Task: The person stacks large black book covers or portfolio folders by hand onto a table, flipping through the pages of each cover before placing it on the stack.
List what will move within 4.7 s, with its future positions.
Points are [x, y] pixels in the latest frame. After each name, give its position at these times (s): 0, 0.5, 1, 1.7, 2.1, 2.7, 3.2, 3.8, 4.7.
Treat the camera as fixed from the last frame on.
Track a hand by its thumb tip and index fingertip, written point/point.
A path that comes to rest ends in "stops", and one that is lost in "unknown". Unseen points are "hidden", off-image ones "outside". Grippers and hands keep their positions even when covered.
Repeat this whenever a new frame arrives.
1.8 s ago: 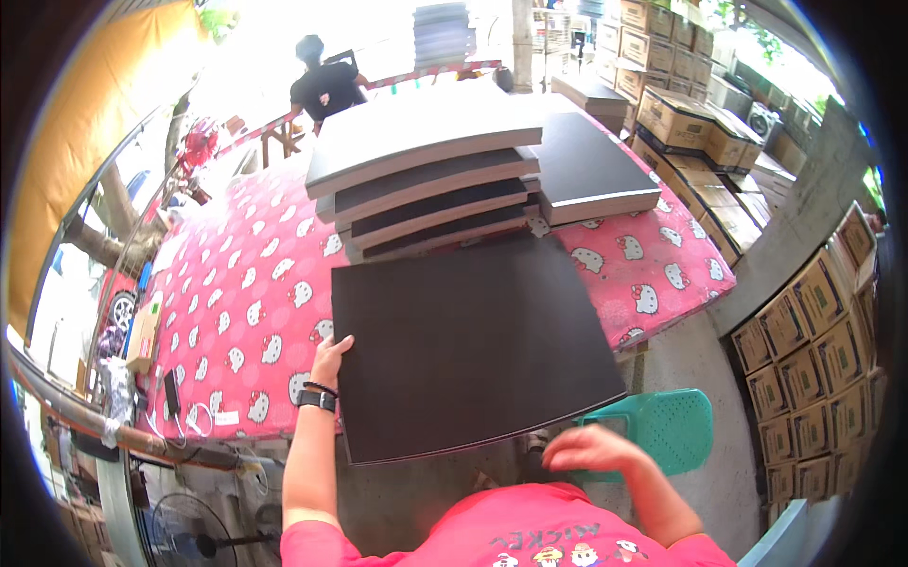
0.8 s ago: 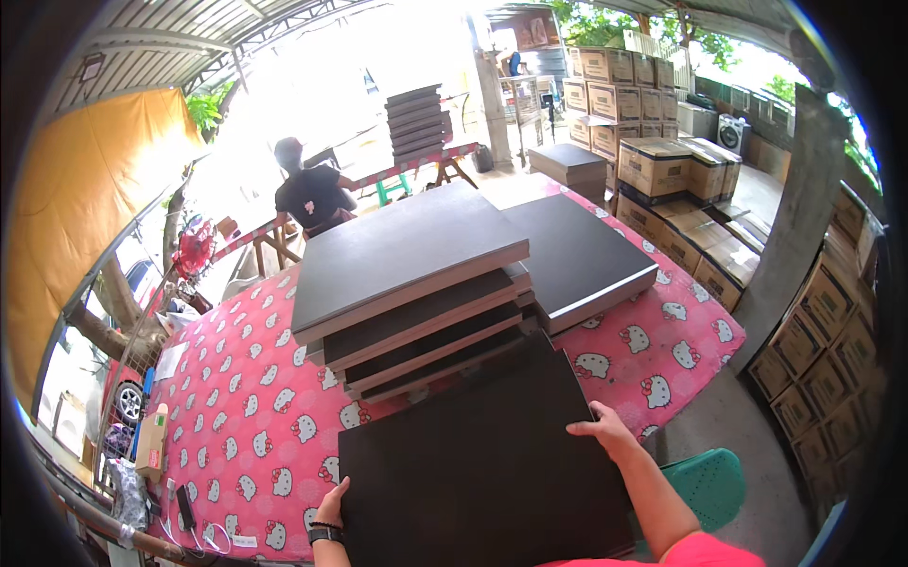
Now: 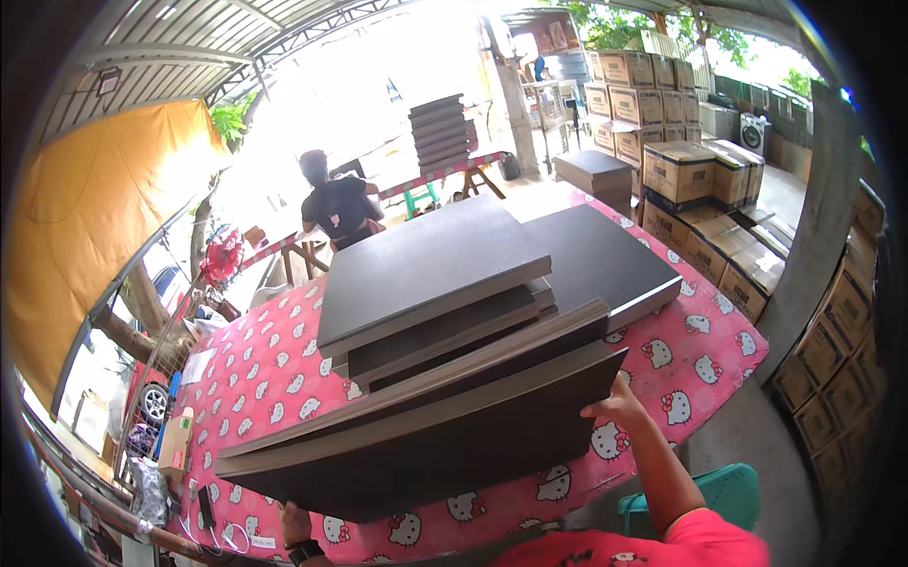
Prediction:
bundle of black cover boards: [440, 432] [450, 444] [424, 368] [431, 345] [436, 344] [443, 399] [475, 366] [483, 359] [485, 360]
left hand: [290, 498]/[288, 485] [280, 498]/[285, 478] [306, 421]/[301, 406] [315, 395]/[309, 388] [282, 394]/[296, 382] [248, 450]/[259, 427] [447, 334]/[419, 348] [457, 351]/[416, 366] [454, 347]/[411, 363]
right hand: [582, 415]/[576, 372] [582, 418]/[573, 386] [560, 324]/[550, 311] [545, 292]/[533, 291] [543, 291]/[538, 276] [577, 346]/[551, 331] [581, 334]/[581, 296] [597, 365]/[608, 302] [608, 361]/[603, 300]

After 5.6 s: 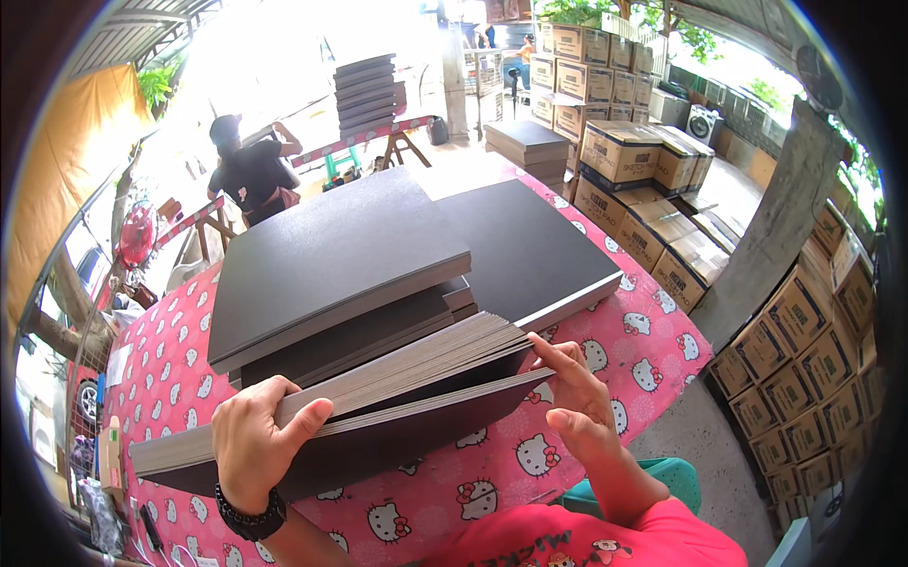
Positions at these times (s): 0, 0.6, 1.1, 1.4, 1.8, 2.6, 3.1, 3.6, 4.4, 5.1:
left hand: [331, 402]/[292, 407] [332, 403]/[291, 410] [328, 401]/[292, 408] [327, 399]/[292, 405] [322, 391]/[295, 404] [322, 387]/[295, 403] [323, 389]/[296, 401] [319, 386]/[295, 399] [310, 376]/[296, 391] [309, 379]/[297, 392]
right hand: [548, 421]/[534, 334] [547, 419]/[535, 342] [552, 412]/[527, 327] [546, 419]/[530, 336] [564, 403]/[531, 335] [539, 416]/[527, 334] [546, 415]/[523, 330] [543, 418]/[523, 331] [529, 418]/[524, 333] [539, 398]/[512, 326]

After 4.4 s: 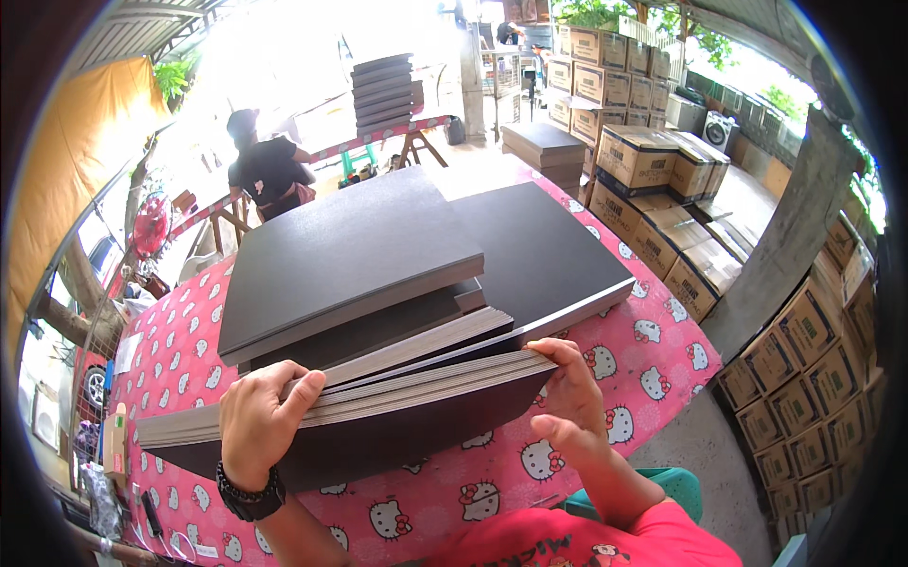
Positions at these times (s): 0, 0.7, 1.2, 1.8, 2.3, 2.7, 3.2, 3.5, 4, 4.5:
right hand: [535, 423]/[534, 338] [545, 404]/[522, 331] [553, 391]/[522, 324] [555, 387]/[519, 317] [548, 396]/[519, 323] [527, 394]/[519, 339] [536, 388]/[511, 317] [534, 399]/[512, 322] [541, 393]/[510, 327] [554, 337]/[498, 323]

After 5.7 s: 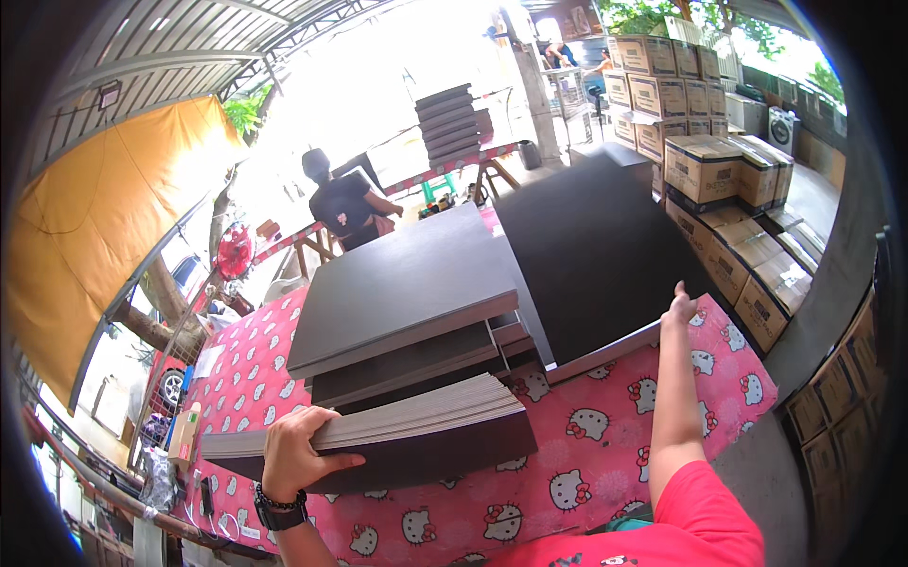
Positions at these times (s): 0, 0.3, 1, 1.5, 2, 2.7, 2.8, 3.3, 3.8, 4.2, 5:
bundle of black cover boards: [386, 437] [383, 443] [372, 447] [365, 423] [330, 274] [383, 290] [380, 294] [388, 298] [388, 302] [389, 304] [396, 290]
single black cover sheet: [596, 255] [592, 275] [563, 283] stops
left hand: [368, 459]/[335, 424] [365, 462]/[338, 423] [275, 487]/[266, 474] [284, 474]/[278, 453] [288, 433]/[308, 405] [346, 351]/[355, 349] [346, 350]/[354, 348] [363, 347]/[363, 346] [362, 368]/[359, 370] [332, 373]/[328, 374] [320, 384]/[327, 384]
right hand: [680, 278]/[686, 284] [664, 288]/[678, 300] [521, 426]/[526, 392] [508, 410]/[523, 386] [274, 119]/[293, 79] [475, 280]/[471, 272] [476, 281]/[471, 271] [493, 270]/[487, 260] [496, 278]/[494, 270] [499, 278]/[494, 269] [514, 275]/[509, 265]

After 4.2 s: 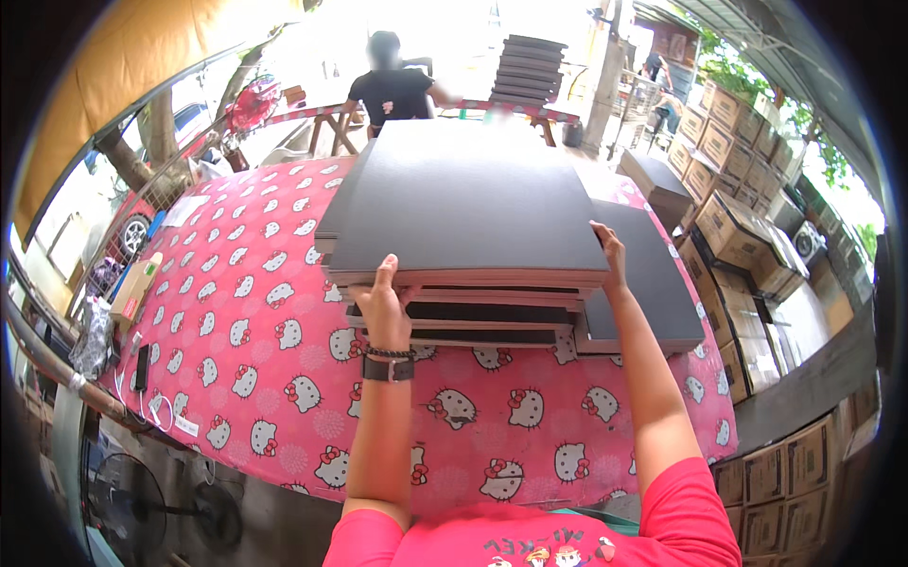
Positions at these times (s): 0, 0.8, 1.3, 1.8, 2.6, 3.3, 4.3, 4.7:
left hand: [395, 255]/[379, 255] [372, 263]/[371, 265] [346, 216]/[342, 207] [333, 219]/[331, 208] [303, 262]/[306, 253] [549, 379]/[544, 351] [564, 298]/[557, 264] [580, 352]/[566, 332]
right hand: [591, 234]/[589, 223] [603, 238]/[602, 227] [360, 283]/[344, 247] [335, 261]/[328, 233] [631, 425]/[628, 419] [691, 348]/[684, 348] [689, 348]/[684, 347] [684, 332]/[679, 341]

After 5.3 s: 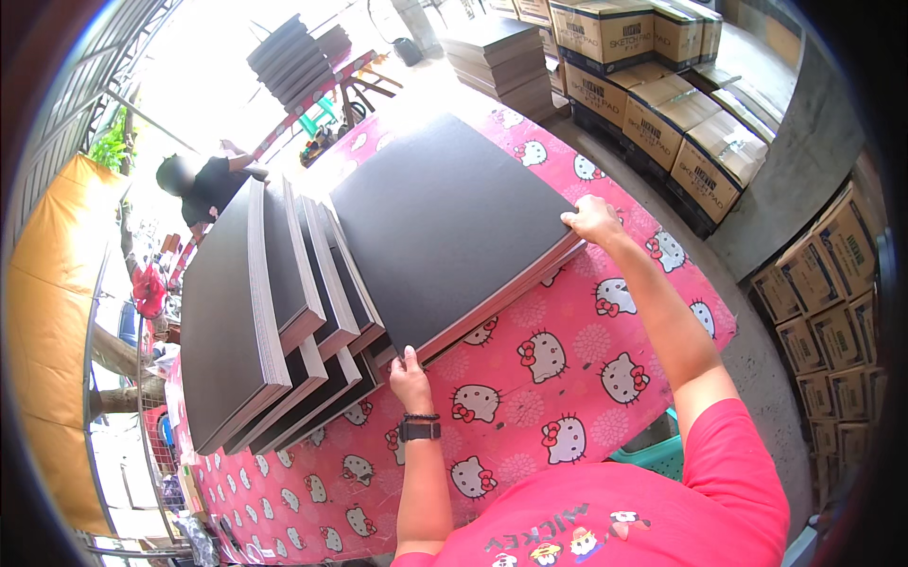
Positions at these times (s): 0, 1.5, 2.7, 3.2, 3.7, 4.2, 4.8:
bundle of black cover boards: [447, 230] [448, 223] [503, 479] [463, 555] outside [289, 473] [323, 448]
left hand: [406, 346]/[411, 353] [401, 338]/[400, 337] [479, 493]/[472, 480] [423, 557]/[429, 548] outside/[378, 559] [260, 527]/[246, 508] [252, 511]/[252, 500]
right hand: [565, 218]/[580, 216] [546, 209]/[562, 227] [562, 541]/[579, 539] [541, 421]/[570, 372] [553, 458]/[559, 411] [360, 464]/[370, 402] [372, 472]/[372, 427]

